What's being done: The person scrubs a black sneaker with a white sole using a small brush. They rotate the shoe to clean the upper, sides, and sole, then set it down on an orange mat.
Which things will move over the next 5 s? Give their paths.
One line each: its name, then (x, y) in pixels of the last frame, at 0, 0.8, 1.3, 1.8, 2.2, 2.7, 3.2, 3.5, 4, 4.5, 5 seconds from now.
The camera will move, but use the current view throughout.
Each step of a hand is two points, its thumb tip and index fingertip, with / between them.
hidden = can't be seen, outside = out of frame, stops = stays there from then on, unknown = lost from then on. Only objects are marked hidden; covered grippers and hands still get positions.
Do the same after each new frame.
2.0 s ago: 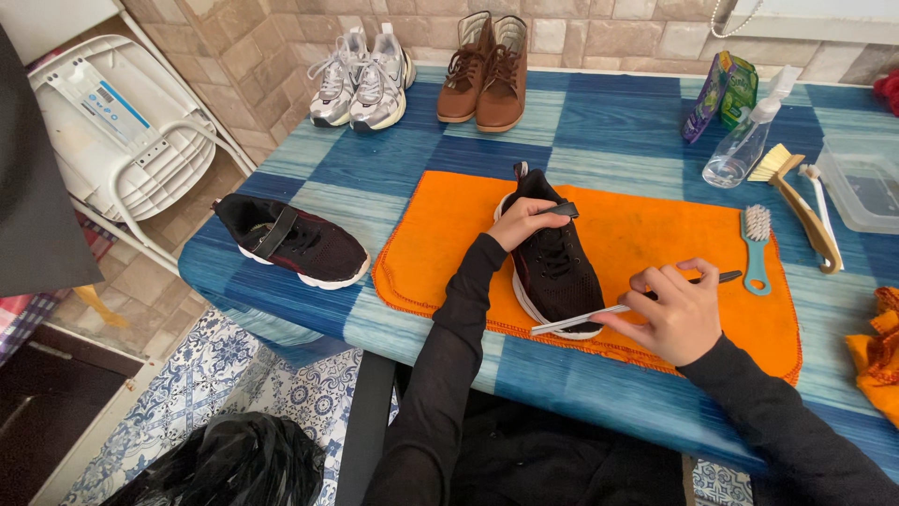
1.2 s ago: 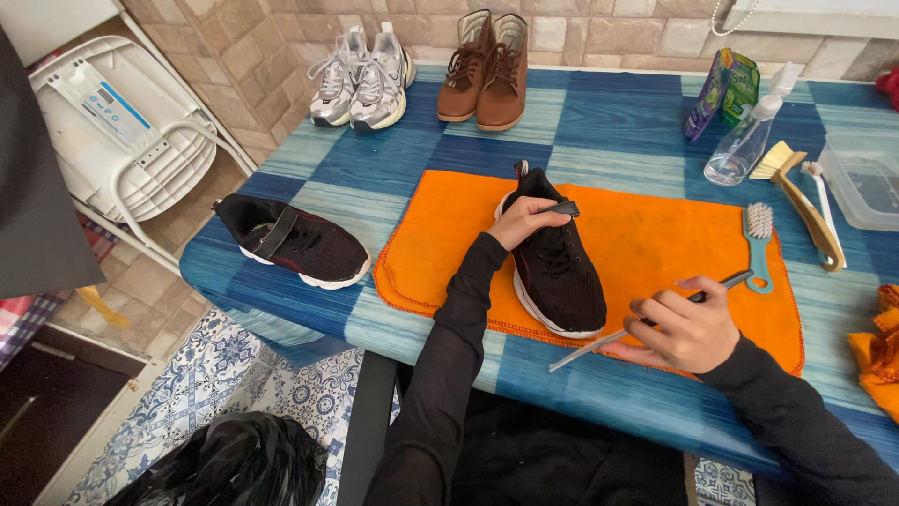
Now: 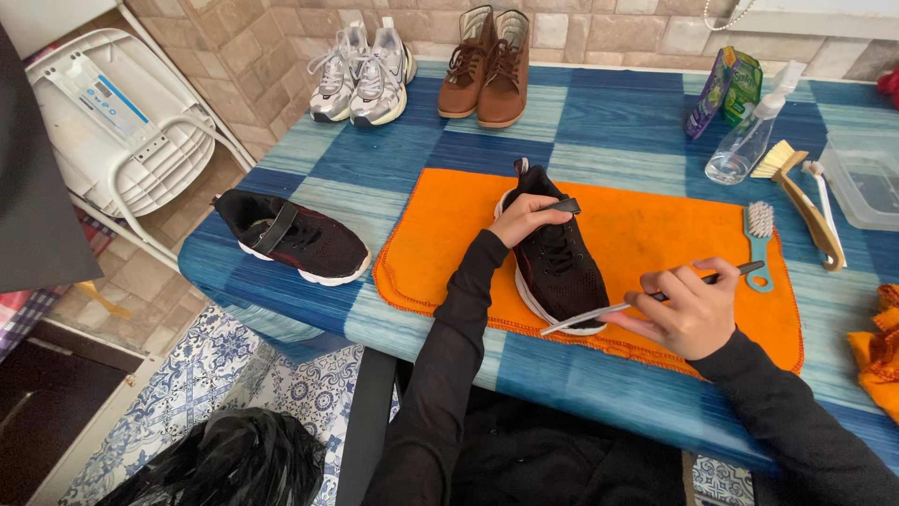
slim grey brush with black handle: (650, 298) (639, 311) (638, 317) (639, 312) (627, 324) (640, 320) (633, 316) (624, 320) (613, 331) (618, 321) (616, 329)
right hand: (604, 308)/(642, 305) (595, 328)/(632, 322) (595, 339)/(635, 327) (594, 329)/(632, 323) (589, 335)/(620, 333) (619, 330)/(631, 316) (612, 320)/(610, 305) (609, 319)/(613, 313) (601, 334)/(609, 338) (607, 321)/(625, 334) (605, 329)/(616, 337)

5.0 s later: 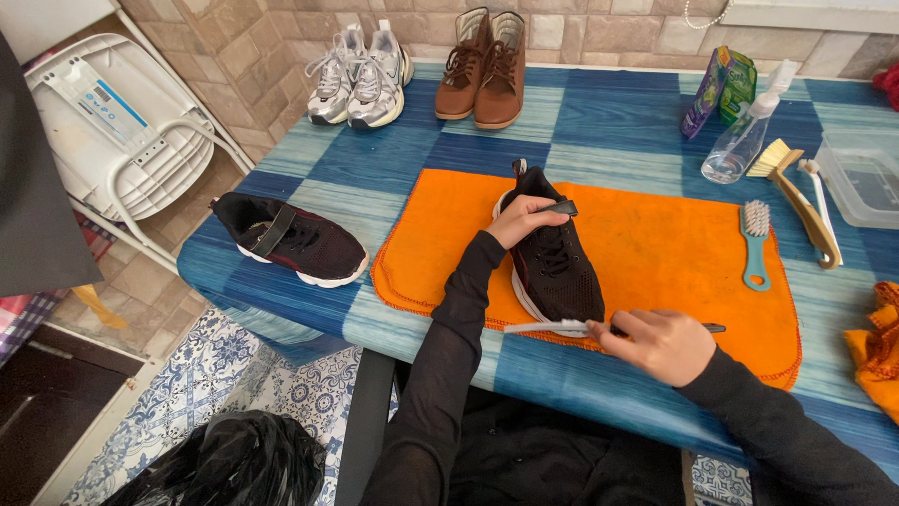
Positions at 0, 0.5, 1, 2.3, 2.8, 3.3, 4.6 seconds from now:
slim grey brush with black handle: (612, 329) (612, 326) (626, 288) (622, 326) (616, 320) (616, 334) (630, 315)
right hand: (602, 330)/(613, 337) (600, 323)/(626, 338) (623, 294)/(633, 297) (603, 328)/(608, 330) (609, 325)/(619, 325) (603, 336)/(626, 341) (617, 316)/(625, 316)

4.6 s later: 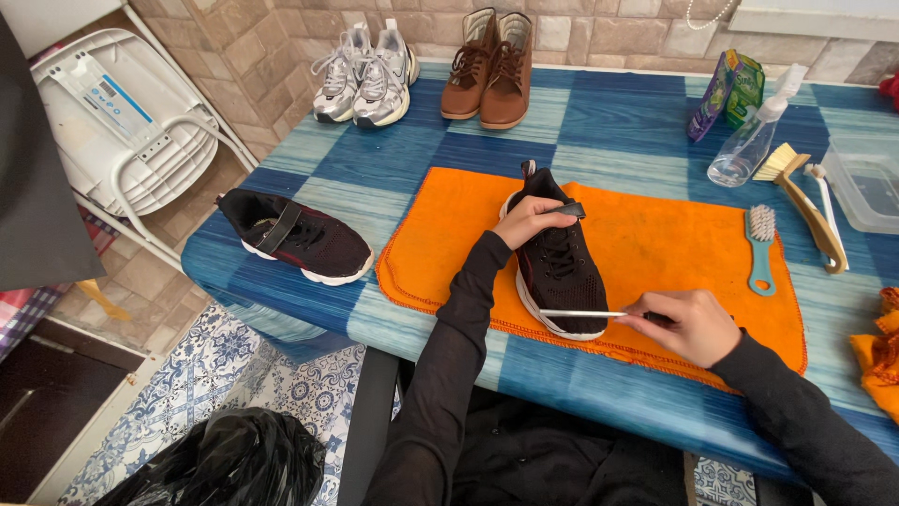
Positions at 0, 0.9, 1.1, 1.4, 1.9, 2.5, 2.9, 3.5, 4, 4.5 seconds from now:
black sneaker with white sole: (555, 259) (552, 258) (553, 257) (553, 258) (553, 257) (554, 258) (554, 257) (556, 260) (550, 261) (578, 262)
slim grey brush with black handle: (635, 316) (616, 283) (615, 259) (616, 258) (632, 277) (645, 279) (637, 285) (637, 298) (641, 301) (651, 290)
left hand: (577, 215)/(567, 231) (563, 211)/(546, 226) (562, 209)/(545, 224) (562, 210)/(545, 225) (564, 211)/(543, 225) (560, 202)/(561, 221) (569, 212)/(559, 224) (595, 191)/(555, 228) (579, 230)/(558, 231) (574, 232)/(590, 225)
right hand: (622, 317)/(630, 317) (611, 287)/(611, 286) (615, 260)/(612, 262) (615, 260)/(612, 262) (628, 281)/(631, 284) (641, 281)/(641, 278) (636, 291)/(632, 288) (629, 304)/(633, 302) (630, 307)/(634, 305) (643, 293)/(645, 293)

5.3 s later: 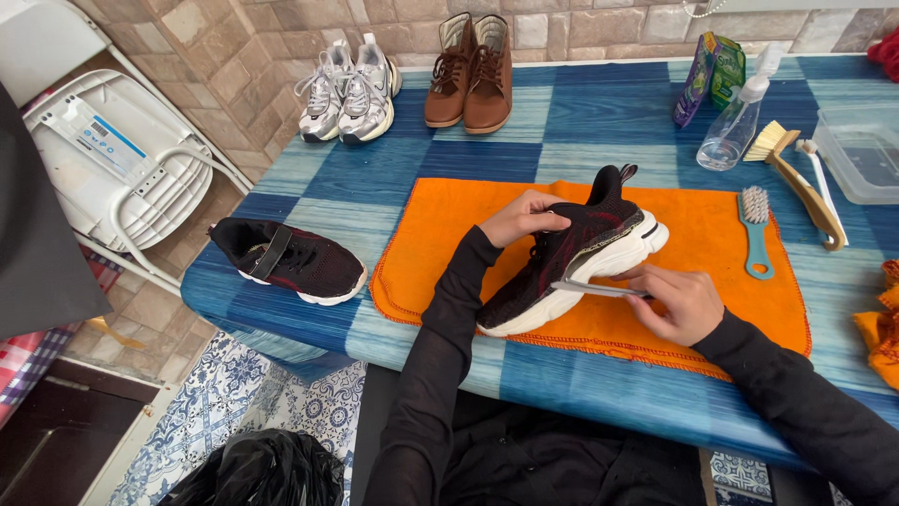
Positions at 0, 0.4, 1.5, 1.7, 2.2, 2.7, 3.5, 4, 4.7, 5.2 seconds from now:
black sneaker with white sole: (573, 259) (575, 262) (583, 262) (587, 244) (578, 251) (569, 251) (572, 249) (571, 247) (576, 249) (579, 241)
slim grey brush with black handle: (636, 294) (637, 295) (647, 288) (642, 281) (627, 284) (609, 273) (620, 258) (631, 252) (629, 255) (608, 283)
left hand: (572, 222)/(566, 231) (603, 229)/(579, 235) (529, 306)/(511, 290) (508, 266)/(505, 262) (518, 277)/(504, 252) (503, 277)/(503, 272) (500, 273)/(503, 263) (497, 271)/(504, 258) (505, 269)/(500, 255) (506, 268)/(500, 255)
right hand: (629, 295)/(628, 294) (620, 301)/(629, 293) (626, 293)/(634, 258) (620, 283)/(634, 251) (607, 289)/(618, 258) (609, 277)/(612, 266) (624, 262)/(626, 259) (636, 256)/(640, 253) (638, 258)/(644, 267) (604, 284)/(601, 277)

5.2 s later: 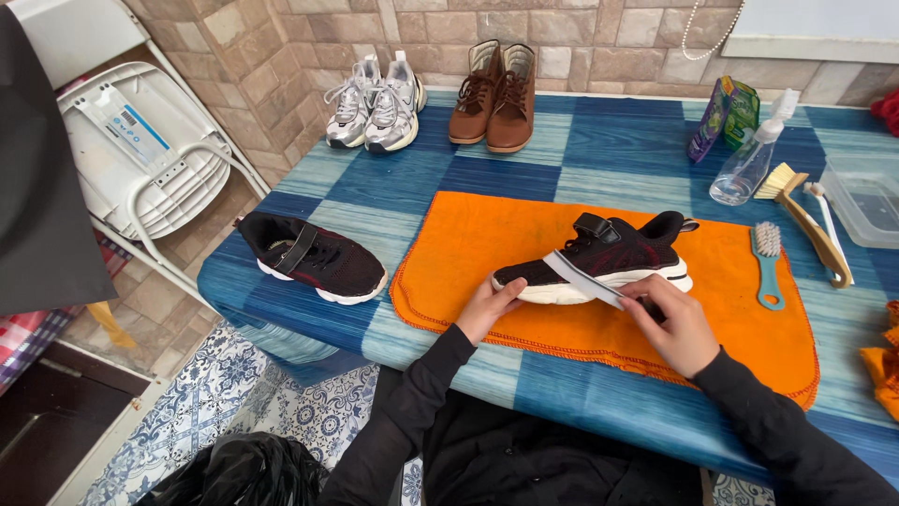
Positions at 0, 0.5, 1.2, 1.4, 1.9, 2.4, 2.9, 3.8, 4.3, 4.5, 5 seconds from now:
black sneaker with white sole: (598, 260) (594, 259) (577, 263) (584, 262) (582, 262) (585, 262) (589, 261) (593, 261) stops
slim grey brush with black handle: (627, 302) (617, 293) (571, 284) (582, 265) (568, 280) (573, 276) (593, 272) (628, 263) (652, 257) (663, 255) (689, 246)
left hand: (527, 281)/(519, 268) (532, 296)/(526, 275) (529, 298)/(533, 274) (529, 301)/(524, 275) (532, 298)/(534, 281) (530, 297)/(529, 273) (529, 294)/(525, 273) (527, 292)/(524, 275) (525, 288)/(526, 271) stops
right hand: (623, 302)/(620, 295) (620, 295)/(610, 284) (570, 281)/(547, 272) (577, 261)/(563, 255) (562, 277)/(544, 267) (569, 280)/(558, 275) (585, 276)/(571, 271) (631, 266)/(615, 263) (654, 259)/(638, 257) (665, 255)/(649, 254) (694, 246)/(681, 246)

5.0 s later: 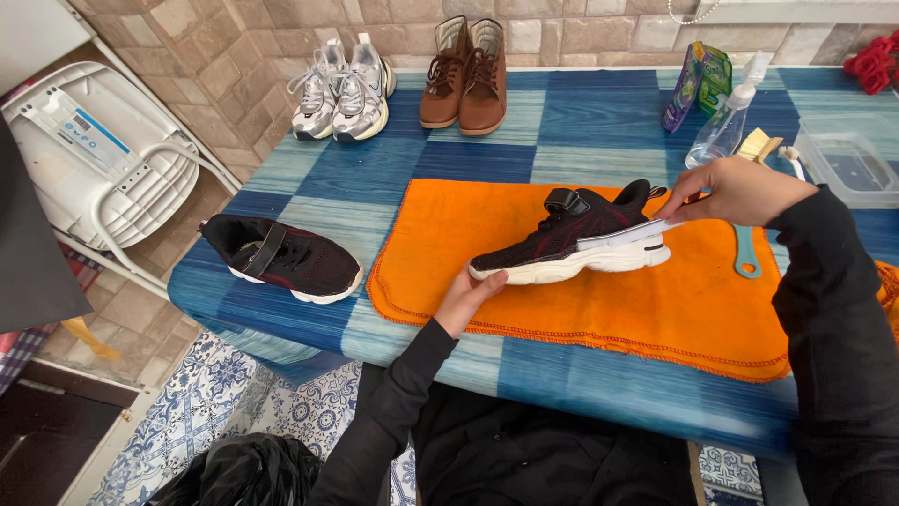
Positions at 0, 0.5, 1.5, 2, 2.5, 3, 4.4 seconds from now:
slim grey brush with black handle: (669, 221) (667, 220) (696, 219) (585, 257) (592, 266) (642, 256) (661, 252)
right hand: (673, 220)/(660, 221) (668, 220)/(652, 222) (688, 225)/(675, 220) (589, 262)/(579, 252) (591, 267)/(581, 262) (641, 261)/(643, 248) (666, 255)/(663, 252)

